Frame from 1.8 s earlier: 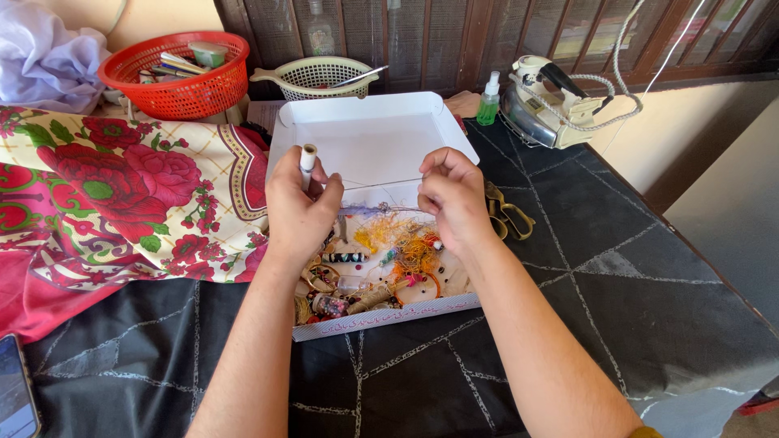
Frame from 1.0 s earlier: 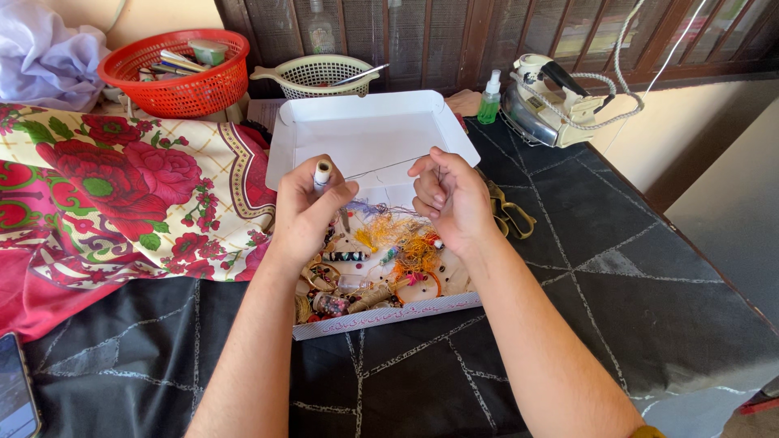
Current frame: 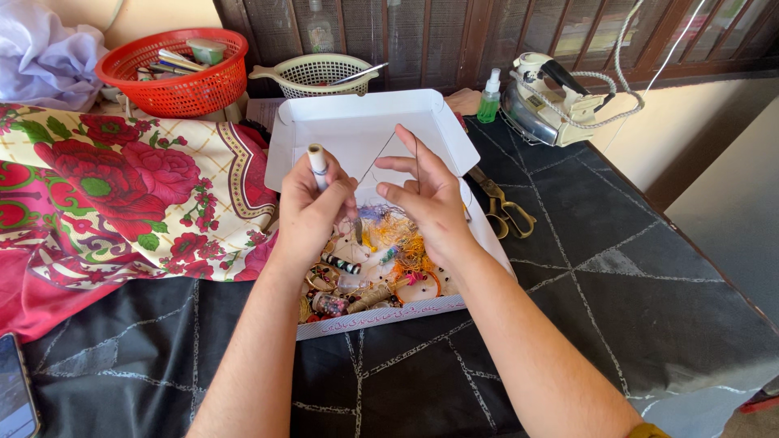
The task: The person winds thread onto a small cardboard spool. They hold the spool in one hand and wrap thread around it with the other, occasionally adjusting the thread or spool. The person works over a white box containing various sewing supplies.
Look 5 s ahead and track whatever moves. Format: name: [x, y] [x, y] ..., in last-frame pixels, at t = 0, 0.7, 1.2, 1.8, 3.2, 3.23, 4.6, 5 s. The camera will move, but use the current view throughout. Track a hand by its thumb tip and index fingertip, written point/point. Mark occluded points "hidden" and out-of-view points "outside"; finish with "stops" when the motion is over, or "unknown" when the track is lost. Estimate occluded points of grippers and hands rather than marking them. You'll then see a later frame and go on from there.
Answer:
small white cardboard spool: [319, 167] [333, 174] [341, 185] [327, 170] [338, 175] [339, 177] [329, 195] [354, 156]
dark thread strand: [379, 156] [401, 157] [401, 161] [385, 167] [379, 174] [379, 175] [379, 151] [385, 154]
left hand: [348, 181]/[334, 181] [360, 190]/[344, 191] [370, 184]/[343, 204] [359, 167]/[332, 191] [334, 172]/[338, 199] [333, 175]/[340, 200] [348, 167]/[343, 138] [360, 168]/[355, 134]
right hand: [379, 189]/[398, 125] [395, 175]/[423, 116] [408, 164]/[420, 129] [417, 161]/[419, 136] [419, 159]/[422, 137] [419, 159]/[422, 137] [417, 168]/[417, 144] [419, 178]/[406, 160]

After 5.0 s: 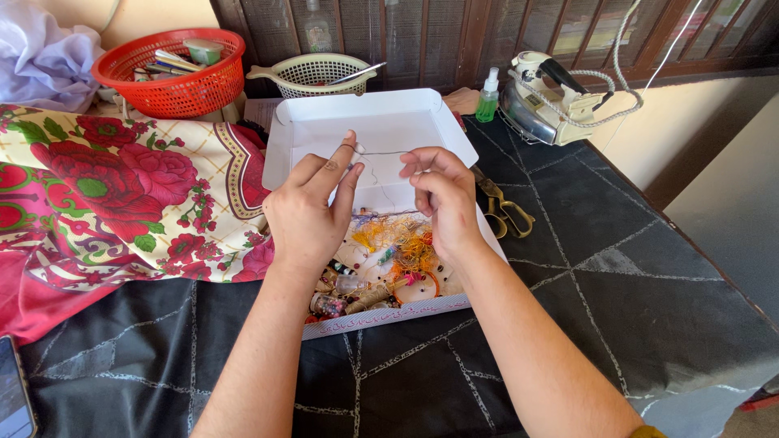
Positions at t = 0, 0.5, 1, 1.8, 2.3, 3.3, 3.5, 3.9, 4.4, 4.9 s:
small white cardboard spool: [353, 156] [381, 173] [419, 130] [423, 131] [384, 165] [368, 162] [368, 161] [370, 161] [383, 184] [385, 194]
dark thread strand: [383, 153] [385, 210] [377, 174] [400, 177] [360, 197] [372, 179] [372, 179] [373, 177] [382, 178] [390, 178]
left hand: [358, 167]/[353, 133] [382, 188]/[386, 156] [375, 180]/[368, 146] [362, 169]/[347, 148] [367, 177]/[364, 161] [354, 172]/[358, 155] [356, 173]/[357, 155] [357, 172]/[356, 158] [360, 181]/[374, 179] [372, 198]/[370, 191]
right hand: [418, 177]/[405, 159] [395, 173]/[386, 167] [444, 147]/[435, 136] [450, 141]/[436, 134] [406, 164]/[392, 154] [390, 177]/[385, 178] [388, 177]/[384, 179] [386, 179]/[382, 179] [391, 181]/[384, 174] [399, 169]/[396, 166]

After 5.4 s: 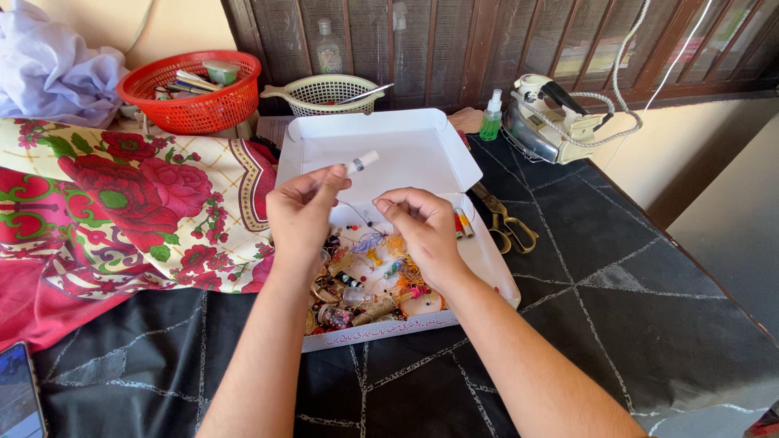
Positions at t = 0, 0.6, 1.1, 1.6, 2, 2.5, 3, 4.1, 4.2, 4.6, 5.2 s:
small white cardboard spool: [358, 164] [375, 210] [368, 187] [341, 156] [372, 198] [394, 229] [375, 218] [339, 186] [343, 188] [346, 193] [335, 178]
dark thread strand: [355, 209] [366, 203] [375, 199] [356, 215] [372, 230] [391, 212] [381, 210] hidden hidden hidden hidden
tangle of orange thread: [397, 245] [397, 245] hidden hidden hidden hidden hidden [397, 226] [400, 218] [411, 201] [402, 210]
left hand: [340, 168]/[345, 169] [361, 190]/[361, 213] [354, 186]/[346, 186] [320, 163]/[329, 171] [351, 187]/[358, 198] [377, 230]/[384, 229] [375, 230]/[365, 228] [375, 218]/[351, 206] [376, 223]/[354, 209] [361, 221]/[349, 217] [376, 205]/[348, 195]
right hand: [381, 205]/[376, 203] [390, 201]/[384, 197] [385, 203]/[384, 199] [372, 214]/[371, 209] [388, 206]/[383, 198] [398, 195]/[399, 191] [388, 203]/[389, 200] [392, 198]/[388, 195] [399, 191]/[395, 188] [423, 177]/[419, 173] [409, 186]/[407, 180]

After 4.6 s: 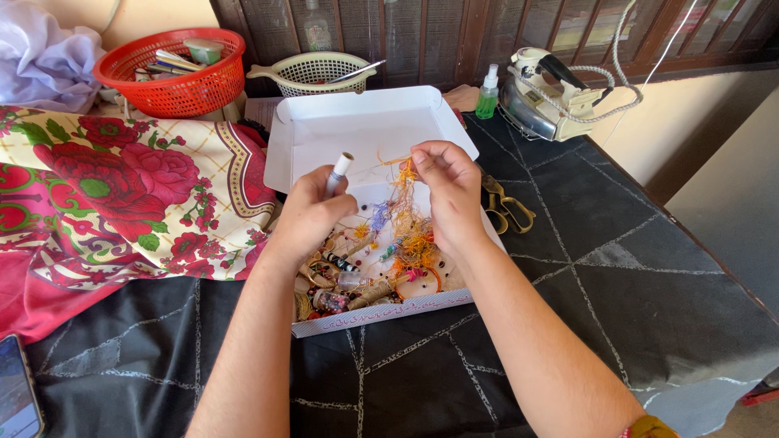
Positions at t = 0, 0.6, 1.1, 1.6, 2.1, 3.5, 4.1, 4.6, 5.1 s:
small white cardboard spool: [337, 174] [325, 158] [339, 169] [281, 145] [307, 148] [319, 152] stops
tangle of orange thread: [404, 180] [396, 189] [416, 183] [382, 192] [397, 220] [372, 184] [402, 181] [381, 198] [424, 183]
left hand: [353, 202]/[341, 198] [368, 185]/[339, 175] [357, 203]/[347, 191] [333, 169]/[301, 150] [363, 187]/[326, 161] [357, 178]/[334, 166] stops
right hand: [417, 156]/[413, 151] [402, 165]/[400, 159] [434, 150]/[435, 142] [418, 162]/[414, 155] [385, 183]/[384, 178] [371, 190]/[377, 180] [433, 147]/[434, 150] [382, 180]/[382, 173] [466, 137]/[462, 139]

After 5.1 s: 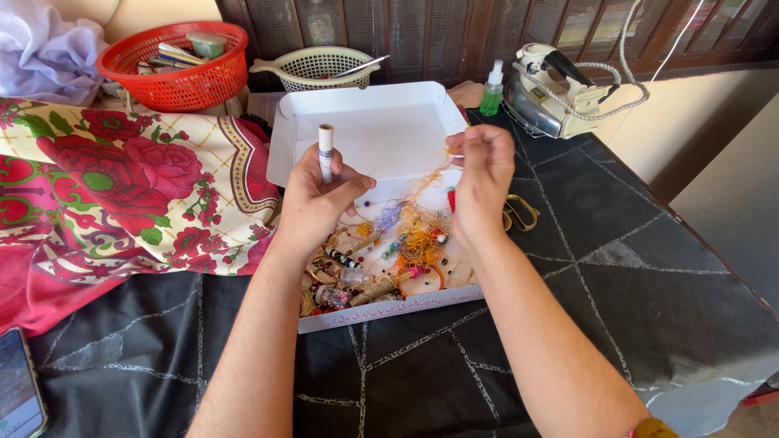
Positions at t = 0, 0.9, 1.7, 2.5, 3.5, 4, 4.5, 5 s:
small white cardboard spool: [325, 152] [311, 145] [357, 151] [378, 164] [391, 196] [394, 207] [356, 164] [373, 188]
dark thread strand: hidden [390, 175] hidden [391, 168] [394, 179] [396, 185] [362, 180] hidden
tangle of orange thread: [427, 181] [412, 225] stops
left hand: [363, 180]/[337, 168] [339, 148]/[336, 158] [357, 163]/[373, 178] [376, 179]/[371, 165] [376, 187]/[387, 192] [383, 206]/[383, 208] [343, 161]/[345, 172] [354, 175]/[356, 186]
right hand: [470, 134]/[466, 137] [403, 184]/[395, 158] [370, 202]/[367, 173] [399, 166]/[400, 169] [392, 178]/[386, 170] [402, 164]/[403, 156] [369, 191]/[371, 184] [381, 185]/[377, 176]

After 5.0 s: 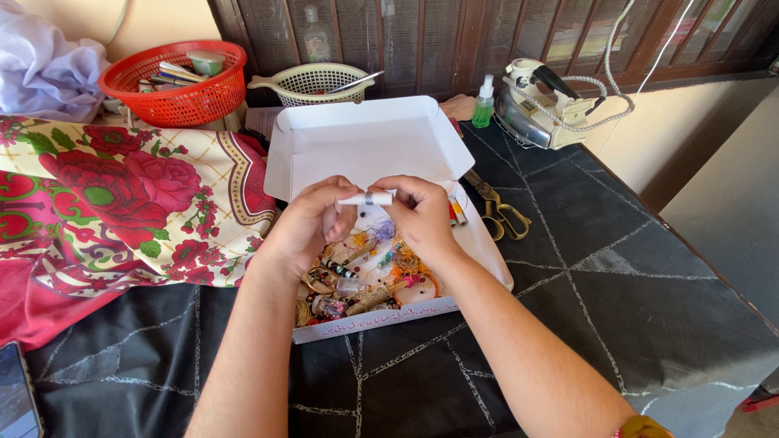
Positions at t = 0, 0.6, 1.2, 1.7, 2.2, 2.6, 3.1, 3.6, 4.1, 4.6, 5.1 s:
small white cardboard spool: [368, 198] [368, 203] [359, 178] [388, 217] [363, 184] [352, 171] [343, 164] [364, 176] stops
dark thread strand: hidden hidden hidden [382, 198] [370, 192] [360, 186] [354, 186] hidden hidden hidden hidden
left hand: [350, 186]/[351, 196] [361, 201]/[357, 203] [335, 169]/[349, 180] [373, 210]/[374, 214] [356, 186]/[349, 183] [345, 179]/[334, 171] [334, 169]/[332, 167] [353, 178]/[353, 172] [357, 175]/[358, 173] [364, 183]/[365, 176] [371, 181]/[371, 174]
right hand: [376, 195]/[372, 187] [370, 198]/[375, 194] [371, 198]/[369, 194] [386, 186]/[385, 182] [377, 191]/[382, 185] [368, 200]/[373, 193] [370, 199]/[366, 194] [383, 185]/[384, 167] [379, 187]/[377, 173] [381, 188]/[378, 176] [378, 193]/[367, 180]

